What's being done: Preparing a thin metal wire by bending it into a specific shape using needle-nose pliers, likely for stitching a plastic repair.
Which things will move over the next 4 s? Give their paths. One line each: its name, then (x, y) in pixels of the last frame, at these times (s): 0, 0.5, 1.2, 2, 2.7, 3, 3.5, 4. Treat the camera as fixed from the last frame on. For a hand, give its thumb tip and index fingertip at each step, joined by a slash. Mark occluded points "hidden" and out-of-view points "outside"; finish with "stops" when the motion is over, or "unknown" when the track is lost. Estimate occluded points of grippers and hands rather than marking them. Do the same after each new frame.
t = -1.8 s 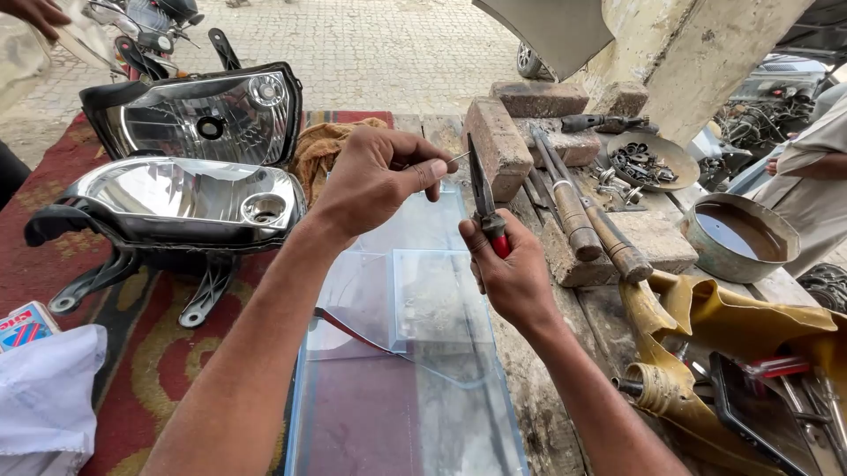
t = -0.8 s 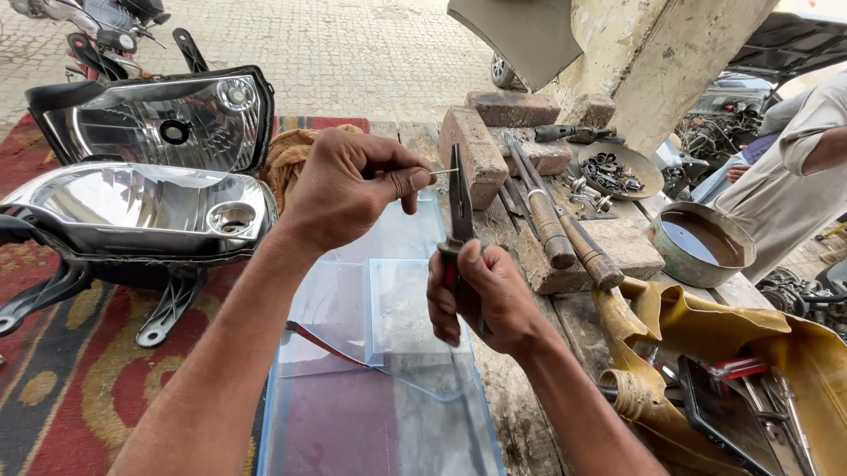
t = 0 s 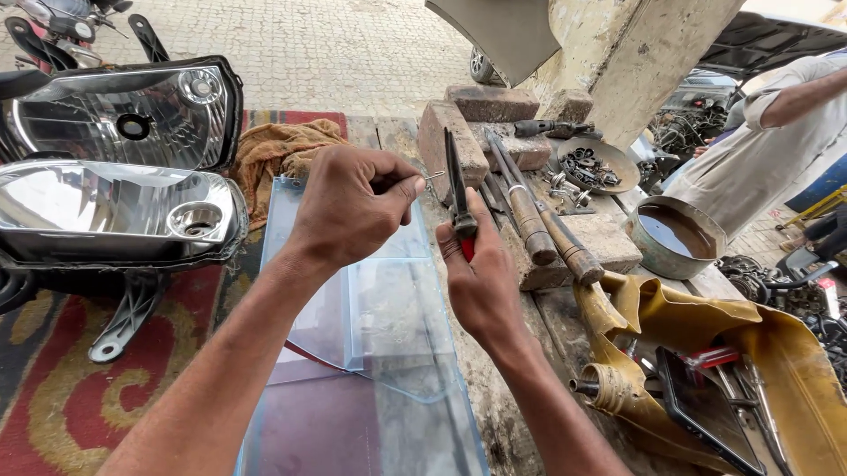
thin metal wire: (429, 177) (429, 176) (425, 175) (450, 164) (432, 165) stops
left hand: (415, 178)/(426, 190) (414, 178)/(429, 186) (413, 177)/(430, 184) (439, 174)/(459, 180) (420, 169)/(437, 166) (416, 166)/(433, 163) (423, 162)/(435, 175) (427, 167)/(438, 174)
right hand: (442, 223)/(468, 186) (438, 225)/(455, 198) (427, 233)/(432, 218) (435, 223)/(433, 199) (437, 226)/(443, 186) (435, 229)/(436, 193) (434, 230)/(439, 192) (427, 237)/(423, 210)

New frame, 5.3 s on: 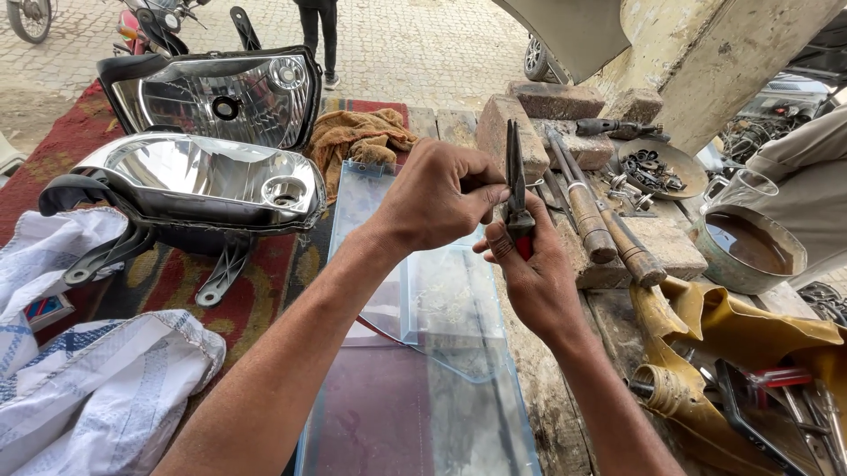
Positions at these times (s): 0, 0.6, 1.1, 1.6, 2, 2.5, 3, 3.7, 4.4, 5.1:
red-and-black needle-nose pliers: (517, 217) (503, 234) (502, 232) (501, 237) (503, 244) (533, 225) (536, 228) (534, 226) (530, 231) (520, 230)
thin metal wire: (507, 190) (490, 210) (490, 210) (493, 214) (488, 188) (507, 170) (477, 157) (505, 166) (507, 172) (502, 168)
left hand: (501, 185)/(504, 196) (493, 219)/(522, 193) (490, 222)/(528, 193) (491, 224)/(528, 195) (483, 202)/(512, 163) (488, 181)/(517, 180) (473, 154)/(508, 166) (494, 170)/(495, 175) (497, 176)/(498, 185) (494, 170)/(490, 184)
right hand: (489, 224)/(498, 193) (476, 240)/(483, 233) (473, 241)/(490, 226) (471, 239)/(485, 231) (483, 247)/(466, 235) (500, 225)/(506, 224) (541, 215)/(485, 227) (514, 226)/(506, 203) (513, 229)/(495, 233) (496, 240)/(495, 235)

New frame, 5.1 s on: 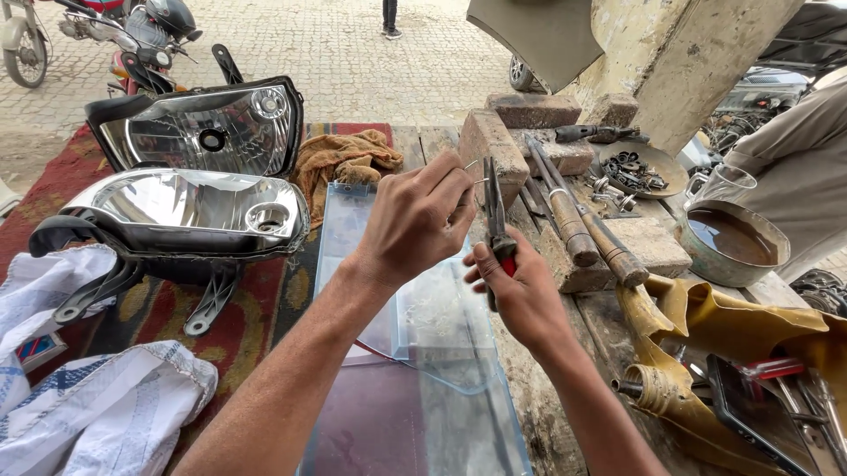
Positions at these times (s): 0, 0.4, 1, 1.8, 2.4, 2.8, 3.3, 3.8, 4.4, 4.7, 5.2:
red-and-black needle-nose pliers: (499, 241) (504, 243) (499, 240) (495, 243) (524, 128) (576, 128) (572, 133) (541, 74) (491, 168) (477, 215) (478, 227)
thin metal wire: (472, 182) (479, 173) (473, 183) (463, 175) (442, 166) (448, 159) (464, 163) (429, 126) (441, 154) (446, 165) (440, 170)
left hand: (466, 185)/(462, 198) (478, 193)/(470, 209) (473, 190)/(475, 190) (463, 199)/(467, 193) (435, 167)/(462, 157) (442, 161)/(458, 148) (457, 178)/(467, 166) (423, 133)/(429, 125) (432, 131)/(439, 134) (440, 169)/(449, 170) (433, 171)/(443, 172)
right hand: (475, 252)/(476, 247) (474, 245)/(497, 225) (476, 245)/(493, 214) (468, 253)/(471, 233) (516, 156)/(538, 140) (583, 148)/(591, 142) (571, 152)/(584, 149) (529, 101)/(540, 93) (472, 182)/(473, 196) (460, 228)/(467, 200) (463, 241)/(464, 215)

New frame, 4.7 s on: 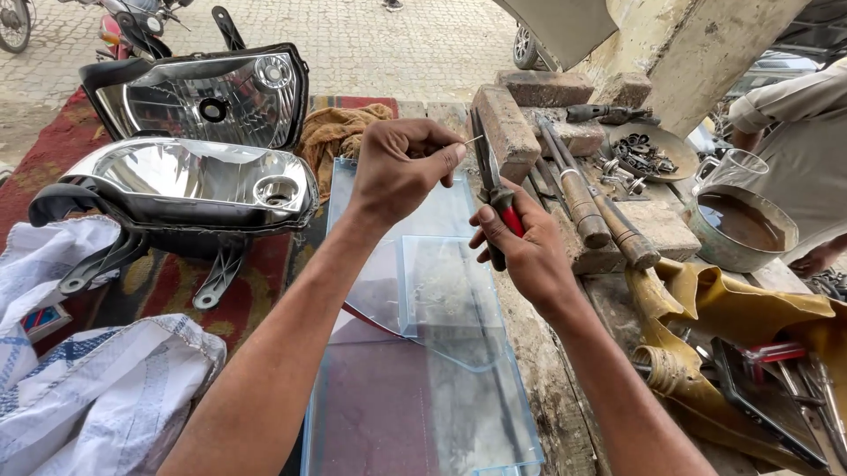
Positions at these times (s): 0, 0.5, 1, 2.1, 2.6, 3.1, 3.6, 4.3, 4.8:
red-and-black needle-nose pliers: (496, 194) (497, 207) (492, 226) (498, 215) (497, 218) (501, 222) (503, 213) (499, 223) (489, 220)
thin metal wire: (468, 141) (462, 147) (465, 158) (467, 157) (467, 161) (473, 161) (489, 190) (483, 201) (465, 174)
left hand: (462, 146)/(471, 146) (455, 148)/(465, 149) (463, 161)/(465, 170) (457, 162)/(465, 171) (460, 163)/(466, 171) (467, 163)/(472, 171) (485, 191)/(488, 206) (487, 207)/(503, 160) (469, 186)/(491, 150)
right hand: (480, 208)/(485, 179) (482, 221)/(483, 194) (517, 216)/(462, 237) (478, 225)/(490, 190) (477, 226)/(486, 195) (478, 230)/(478, 213) (484, 229)/(493, 193) (473, 234)/(481, 234) (469, 232)/(467, 232)

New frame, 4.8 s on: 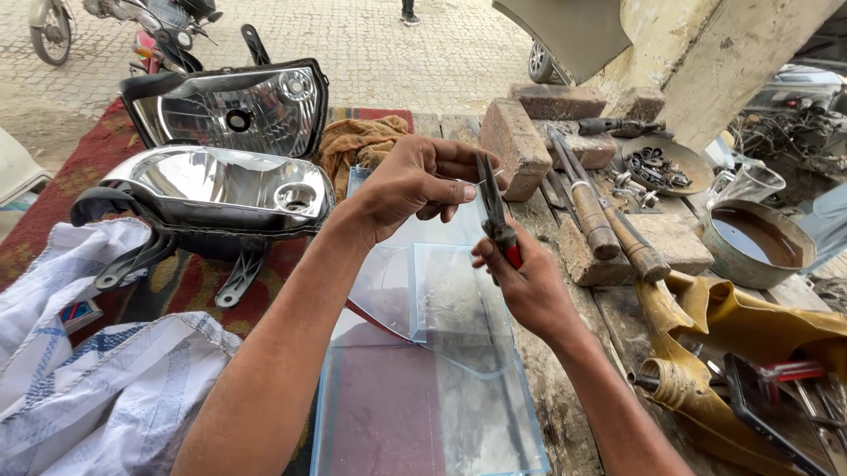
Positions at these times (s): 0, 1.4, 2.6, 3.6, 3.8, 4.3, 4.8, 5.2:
red-and-black needle-nose pliers: (498, 230) (497, 211) (517, 227) (515, 222) (513, 222) (501, 232) (519, 218) (514, 219)
thin metal wire: (475, 185) (453, 163) (493, 154) (489, 157) stops
left hand: (478, 197)/(500, 162) (445, 150)/(471, 158) (492, 153)/(489, 150) (482, 156)/(476, 164) (481, 155)/(476, 163) (485, 150)/(478, 165) (482, 158)/(476, 166) (483, 160)/(485, 163)
right hand: (477, 241)/(476, 241) (477, 201)/(466, 231) (544, 217)/(477, 229) (495, 224)/(510, 195) (494, 226)/(505, 204) (537, 216)/(472, 239) (512, 223)/(521, 187) (482, 225)/(505, 196)

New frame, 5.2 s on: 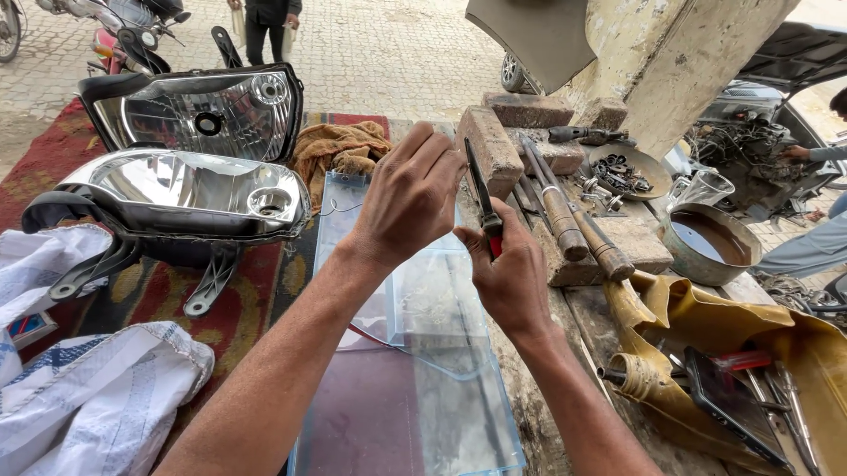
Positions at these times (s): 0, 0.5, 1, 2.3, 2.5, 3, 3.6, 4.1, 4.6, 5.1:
red-and-black needle-nose pliers: (491, 222) (532, 132) hidden (473, 200) (476, 205) (480, 208) (487, 211) (481, 214) (481, 213) (492, 212)
thin metal wire: (464, 164) (465, 141) (465, 114) (438, 149) (436, 151) (439, 155) (451, 156) (454, 157) (466, 158) (463, 161)
left hand: (460, 164)/(462, 167) (433, 115)/(453, 102) (458, 137)/(468, 83) (433, 160)/(448, 139) (431, 159)/(449, 141) (437, 163)/(452, 144) (446, 160)/(452, 157) (450, 159)/(454, 159) (464, 159)/(465, 167) (455, 161)/(462, 171)
right hand: (460, 228)/(482, 200) (527, 161)/(551, 139) (572, 148)/(569, 151) (456, 211)/(461, 177) (462, 216)/(468, 177) (459, 211)/(465, 189) (470, 214)/(475, 193) (471, 217)/(453, 217) (468, 223)/(461, 201) (486, 215)/(493, 176)

